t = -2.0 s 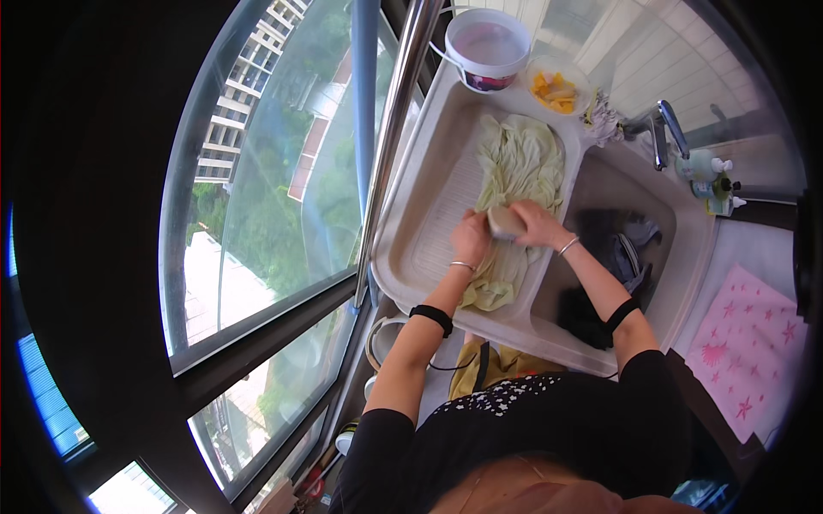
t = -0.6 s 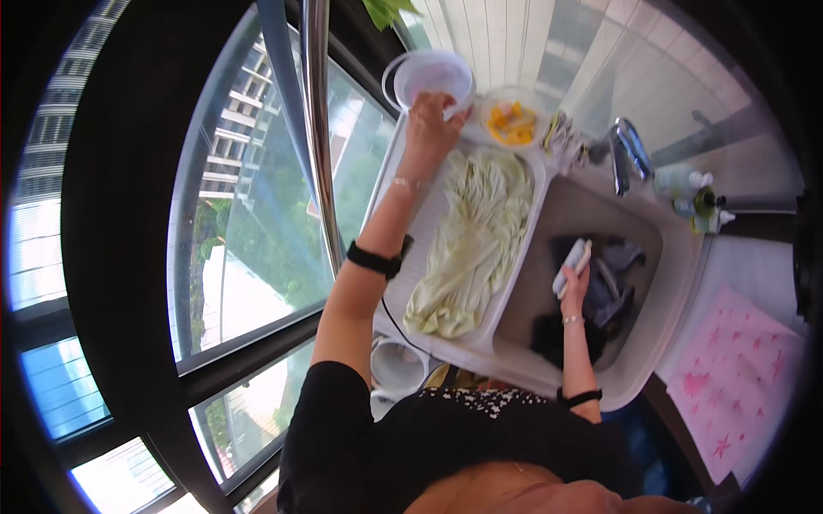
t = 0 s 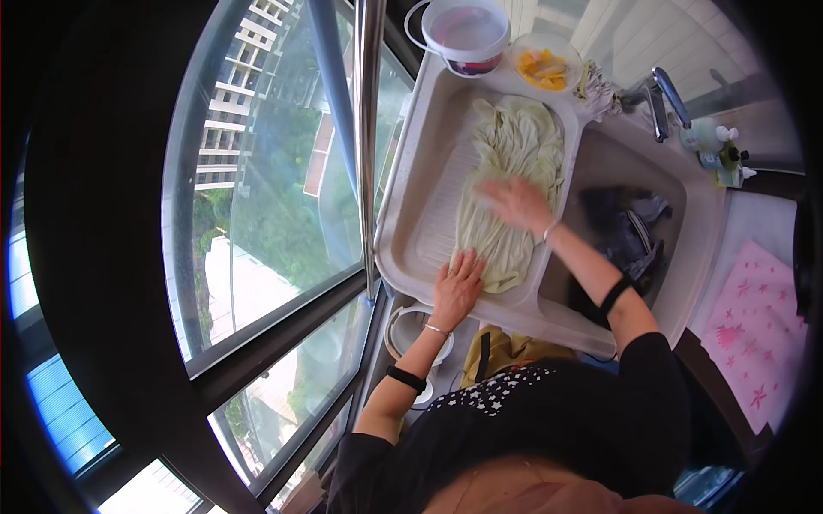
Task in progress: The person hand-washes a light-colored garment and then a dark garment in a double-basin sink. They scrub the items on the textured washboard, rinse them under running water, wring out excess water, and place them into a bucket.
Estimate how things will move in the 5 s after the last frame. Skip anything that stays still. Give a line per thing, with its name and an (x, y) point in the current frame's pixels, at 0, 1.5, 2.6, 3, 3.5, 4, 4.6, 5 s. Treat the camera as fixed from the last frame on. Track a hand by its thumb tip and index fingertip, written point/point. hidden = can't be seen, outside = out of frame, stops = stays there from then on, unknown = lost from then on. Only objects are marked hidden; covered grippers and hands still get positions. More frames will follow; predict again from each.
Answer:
pale green garment: (509, 186) (508, 198) (504, 190) (487, 202) (480, 196) (475, 202) (477, 193) (477, 188)
scrub brush: (494, 195) (506, 159) (462, 244) (528, 122) (534, 162) (504, 154) (483, 256) (484, 253)
left hand: (479, 282)/(480, 261) (479, 260)/(479, 247) (464, 259)/(459, 256) (449, 245)/(428, 220) (480, 272)/(486, 270) (473, 288)/(479, 288) stops
right hand: (493, 212)/(480, 188) (505, 170)/(519, 162) (478, 222)/(463, 203) (528, 134)/(540, 118) (536, 176)/(539, 154) (510, 184)/(498, 159) (505, 234)/(484, 221) (504, 223)/(479, 212)

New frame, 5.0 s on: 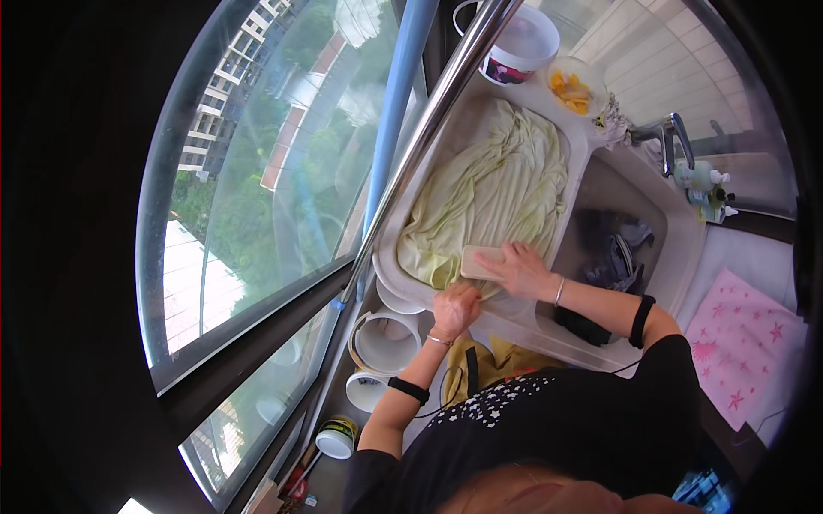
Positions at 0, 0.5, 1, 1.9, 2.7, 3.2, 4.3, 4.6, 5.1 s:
pale green garment: (491, 195) (487, 205) (490, 207) (485, 192) (480, 204) (506, 193) (591, 188) (591, 188) (513, 182)
scrub brush: (482, 262) (543, 202) (564, 171) (469, 254) (530, 152) (585, 226) (599, 249) (588, 231) (499, 209)
left hand: (473, 298)/(474, 299) (473, 292)/(475, 293) (461, 288)/(464, 284) (463, 280)/(455, 286) (459, 296)/(452, 278) (487, 177)/(480, 172) (511, 32)/(500, 33) (526, 181)/(516, 175) (466, 276)/(475, 251)
right hand: (505, 234)/(482, 219) (552, 212)/(555, 193) (564, 187)/(560, 177) (484, 252)/(474, 222) (529, 149)/(523, 141) (586, 222)/(578, 217) (601, 246)/(595, 241) (588, 231)/(585, 221) (504, 217)/(496, 191)

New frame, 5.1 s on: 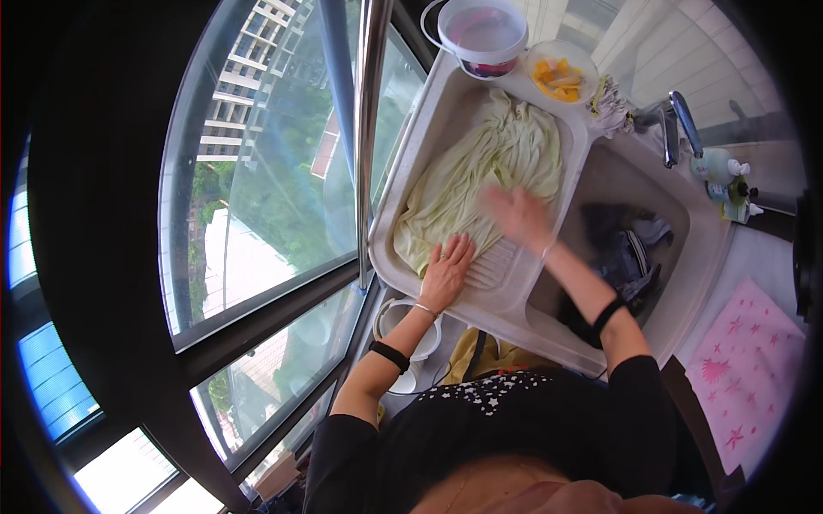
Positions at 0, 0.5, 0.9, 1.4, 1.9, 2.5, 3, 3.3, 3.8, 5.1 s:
pale green garment: (478, 180) (456, 191) (461, 188) (475, 190) (448, 200) (442, 200) (441, 202) (424, 206) (475, 208) (458, 208)
scrub brush: (495, 203) (517, 150) (518, 146) (565, 158) (515, 172) (510, 160) (540, 139) (521, 145) (601, 219) (481, 236)
left hand: (462, 268)/(471, 244) (465, 266)/(473, 245) (476, 261)/(471, 248) (483, 208)/(484, 195) (444, 291)/(445, 264) (448, 286)/(448, 264) (463, 274)/(452, 253) (455, 260)/(454, 248) (471, 233)/(469, 214) (462, 281)/(473, 269)
right hand: (500, 211)/(491, 186) (506, 178)/(505, 156) (508, 175)/(508, 151) (558, 152)/(565, 141) (515, 193)/(504, 168) (497, 185)/(491, 160) (532, 150)/(544, 141) (526, 165)/(532, 135) (594, 214)/(597, 213) (498, 220)/(499, 196)

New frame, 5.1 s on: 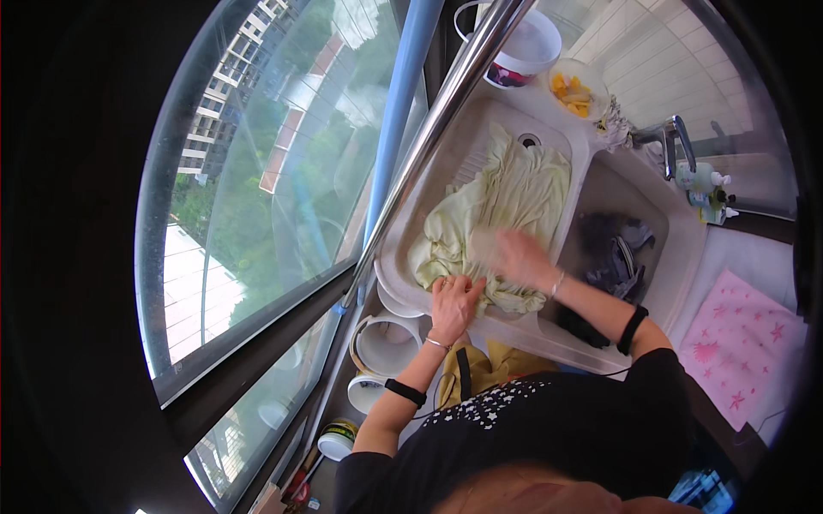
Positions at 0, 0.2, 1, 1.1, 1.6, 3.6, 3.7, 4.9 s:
pale green garment: (499, 216) (493, 229) (495, 227) (494, 231) (501, 219) (505, 230) (504, 228) (475, 223)
scrub brush: (486, 247) (528, 156) (513, 160) (515, 157) (595, 215) (486, 132) (483, 140) (589, 239)
left hand: (471, 294)/(483, 280) (472, 293)/(482, 281) (460, 213)/(451, 193) (451, 213)/(442, 201) (465, 272)/(448, 246) (484, 292)/(485, 280) (484, 292)/(485, 280) (493, 35)/(485, 39)
right hand: (503, 231)/(504, 206) (520, 189)/(531, 170) (516, 177)/(521, 151) (519, 171)/(524, 143) (586, 210)/(593, 205) (475, 163)/(488, 136) (476, 174)/(489, 147) (578, 243)/(593, 242)

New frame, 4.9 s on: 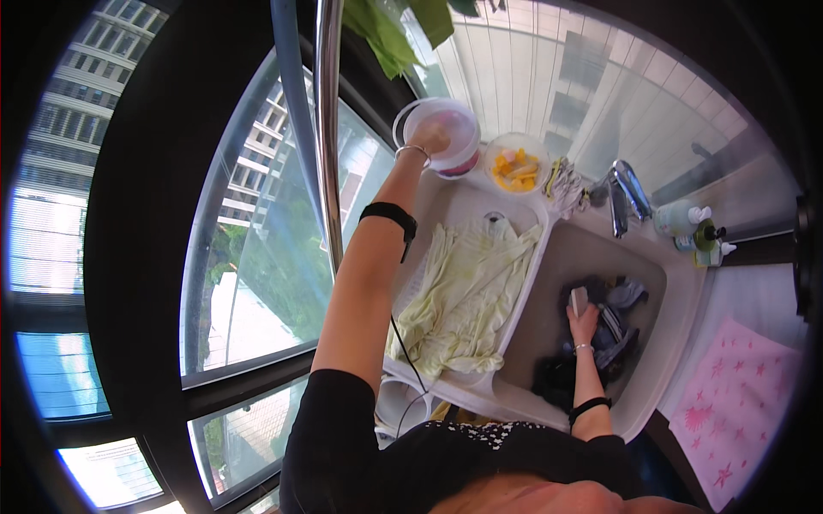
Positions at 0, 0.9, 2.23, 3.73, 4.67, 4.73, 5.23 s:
pale green garment: (465, 296) (464, 296) (484, 325) (489, 331) (475, 346) (481, 336) (480, 338)
left hand: (443, 127)/(440, 131) (492, 280)/(486, 270) (478, 308)/(460, 278) stops
right hand: (568, 309)/(587, 305) (517, 261)/(524, 246) (458, 296)/(465, 295) (466, 282)/(472, 278) (451, 289)/(460, 281) (455, 263)/(462, 255) (453, 258)/(460, 252)

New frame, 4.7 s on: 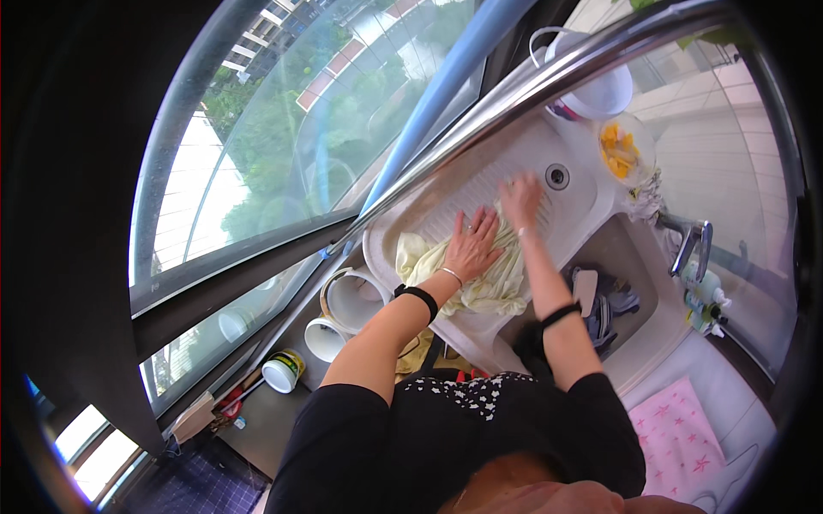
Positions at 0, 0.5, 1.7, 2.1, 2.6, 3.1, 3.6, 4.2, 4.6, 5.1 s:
pale green garment: (476, 270) (476, 270) (464, 275) (457, 277) (463, 272) (466, 267) (483, 255) (477, 258) (519, 246) (525, 248)
left hand: (501, 251)/(494, 217) (499, 251)/(493, 218) (491, 252)/(491, 214) (490, 253)/(489, 215) (488, 250)/(489, 213) (490, 250)/(490, 213) (500, 247)/(486, 208) (488, 235)/(479, 219) (518, 194)/(526, 190) (565, 227)/(577, 219)
right hand: (496, 193)/(506, 188) (496, 187)/(505, 184) (473, 252)/(480, 240) (475, 238)/(484, 227) (473, 245)/(478, 237) (469, 247)/(477, 235) (553, 181)/(533, 187) (518, 217)/(524, 206) (618, 221)/(615, 209) (547, 219)/(550, 201)

